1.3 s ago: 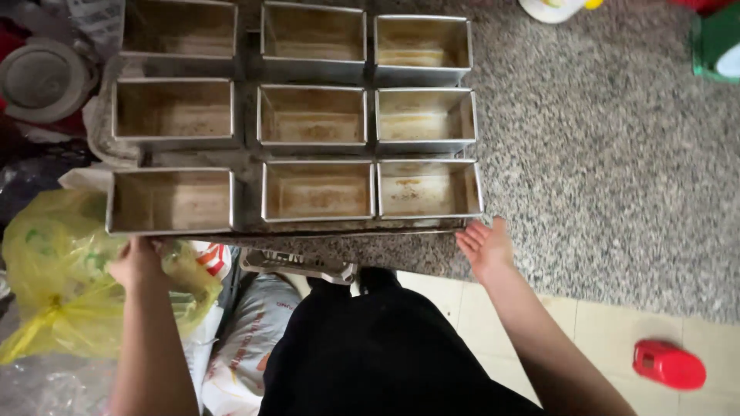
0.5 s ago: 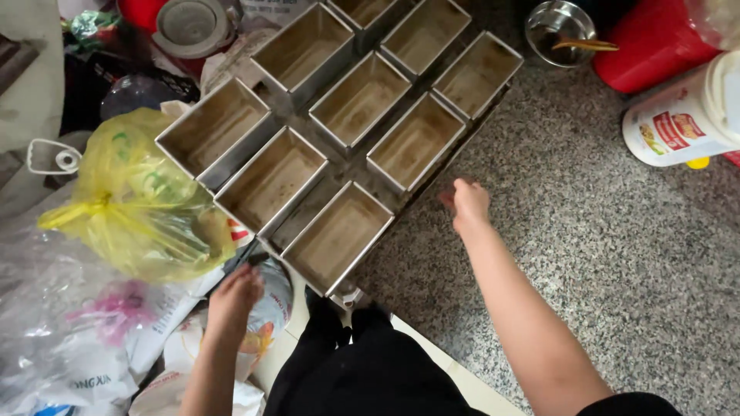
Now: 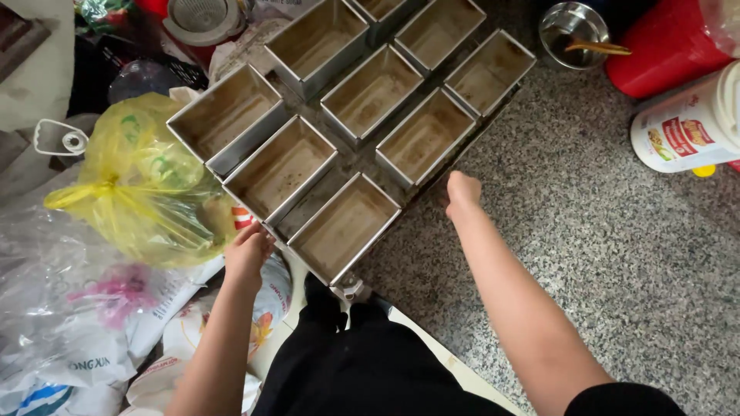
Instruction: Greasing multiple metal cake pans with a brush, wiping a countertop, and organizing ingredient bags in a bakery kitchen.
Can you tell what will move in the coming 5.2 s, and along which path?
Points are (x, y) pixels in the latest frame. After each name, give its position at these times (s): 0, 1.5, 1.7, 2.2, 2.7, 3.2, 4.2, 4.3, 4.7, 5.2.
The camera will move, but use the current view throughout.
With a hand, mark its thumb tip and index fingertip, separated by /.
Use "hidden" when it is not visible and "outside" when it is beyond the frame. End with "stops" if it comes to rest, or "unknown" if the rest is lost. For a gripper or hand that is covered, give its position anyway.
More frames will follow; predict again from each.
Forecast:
baking tray of metal loaf pans: (353, 121) (356, 119) (358, 117) (361, 112) stops
rectangular metal loaf pan: (490, 72) (495, 59) (500, 55) (485, 64) (493, 69) (485, 71) (495, 70) (495, 66) (501, 65) (501, 65)
left hand: (264, 234)/(267, 222) (278, 232)/(259, 216) (281, 226)/(261, 211) (288, 221)/(263, 203) (287, 222)/(263, 204) (336, 193)/(313, 162) (315, 177)/(289, 150) (309, 181)/(283, 154) (321, 214)/(311, 192) (483, 311)/(494, 278)
right hand: (450, 174)/(448, 175) (457, 146)/(456, 161) (491, 121)/(485, 148) (506, 76)/(499, 87) (510, 85)/(504, 93) (503, 30)/(511, 42) (474, 20)/(485, 26) (482, 33)/(488, 36) (532, 274)/(535, 274) outside

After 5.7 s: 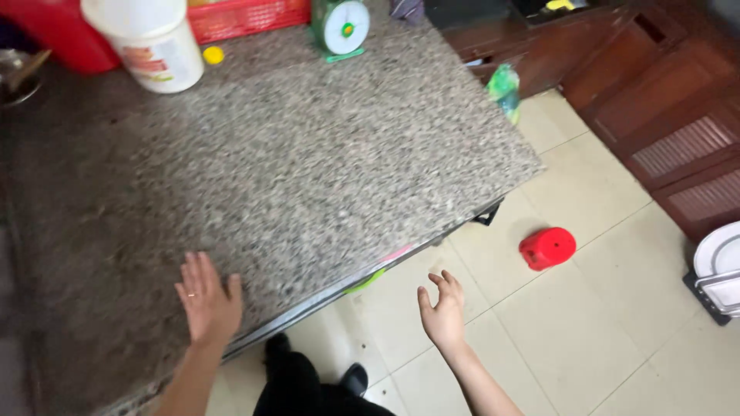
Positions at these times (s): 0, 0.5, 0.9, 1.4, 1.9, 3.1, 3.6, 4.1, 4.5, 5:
dark purple checked cloth: (407, 9) (407, 9) (407, 9) (407, 9) (417, 17) (437, 248) (476, 136) (464, 98) (433, 88) (398, 77)
left hand: (236, 277)/(201, 253) (380, 150)/(360, 133) (350, 115)/(338, 114) (323, 206)/(317, 213) (366, 196)/(359, 203) (428, 304)/(420, 292) (426, 248)/(420, 243) (377, 195)/(373, 191) (353, 191)/(350, 188) (328, 243)/(328, 231)
right hand: (421, 291)/(431, 277) (493, 205)/(503, 193) (468, 115)/(474, 101) (396, 2)/outside (420, 25)/(420, 16) (451, 245)/(441, 253) (477, 142)/(473, 139) (463, 90)/(463, 80) (387, 259)/(374, 261) (395, 66)/(391, 64)

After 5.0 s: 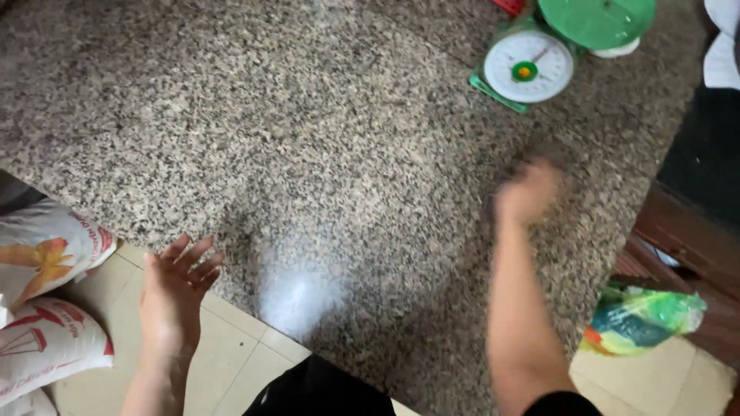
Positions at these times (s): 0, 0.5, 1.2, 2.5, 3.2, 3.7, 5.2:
dark purple checked cloth: (520, 183) (180, 248) outside outside outside outside outside
left hand: (147, 256)/(189, 241) outside/(50, 248) outside outside outside outside (89, 97)/(97, 82)
right hand: (529, 170)/(531, 163) (204, 240)/(189, 227) (15, 241)/outside outside (26, 14)/outside outside (80, 78)/(101, 74)

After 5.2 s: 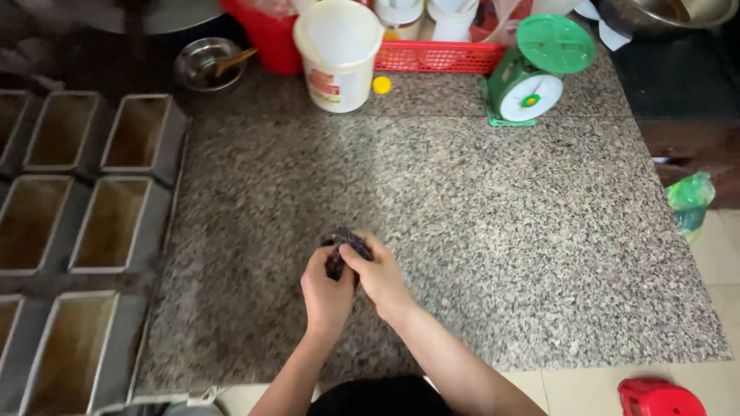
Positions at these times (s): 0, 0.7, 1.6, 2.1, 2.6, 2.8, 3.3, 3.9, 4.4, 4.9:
dark purple checked cloth: (345, 250) (453, 52) (490, 114) hidden hidden hidden hidden hidden hidden hidden
left hand: (347, 257)/(338, 246) (323, 281)/(323, 266) outside outside outside outside outside outside outside outside
right hand: (345, 245)/(340, 239) (439, 83)/(451, 72) outside outside outside outside outside outside outside outside

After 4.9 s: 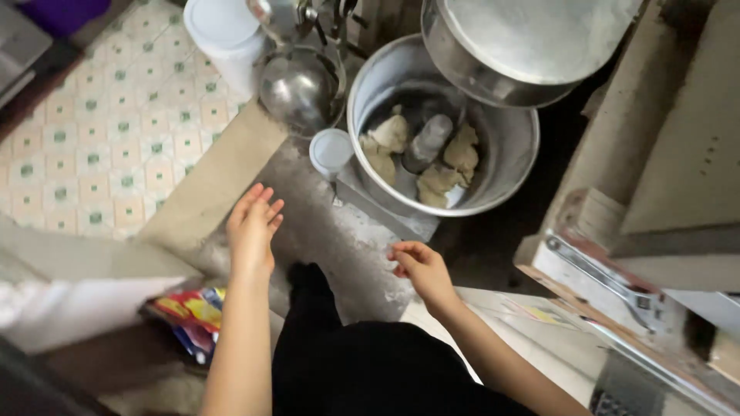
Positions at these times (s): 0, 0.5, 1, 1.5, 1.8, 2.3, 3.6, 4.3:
left hand: (259, 195)/(260, 183) (230, 108)/(236, 105) (235, 167)/(239, 171) (243, 162)/(247, 163) (242, 171)/(245, 175) (290, 100)/(298, 105) outside outside
right hand: (397, 251)/(392, 247) (394, 155)/(399, 160) (386, 151)/(395, 173) (398, 174)/(409, 175) (399, 185)/(410, 183) (370, 117)/(376, 115) outside outside

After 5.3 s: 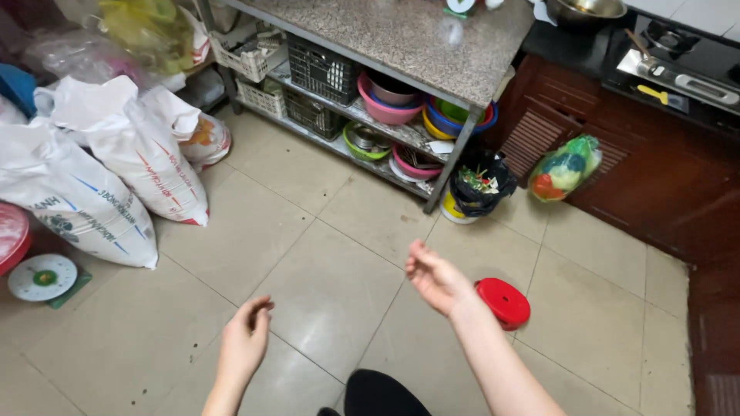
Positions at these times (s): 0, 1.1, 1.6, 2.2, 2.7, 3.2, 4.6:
left hand: (265, 314)/(267, 301) outside outside outside outside outside outside
right hand: (419, 246)/(418, 246) outside outside outside outside outside outside

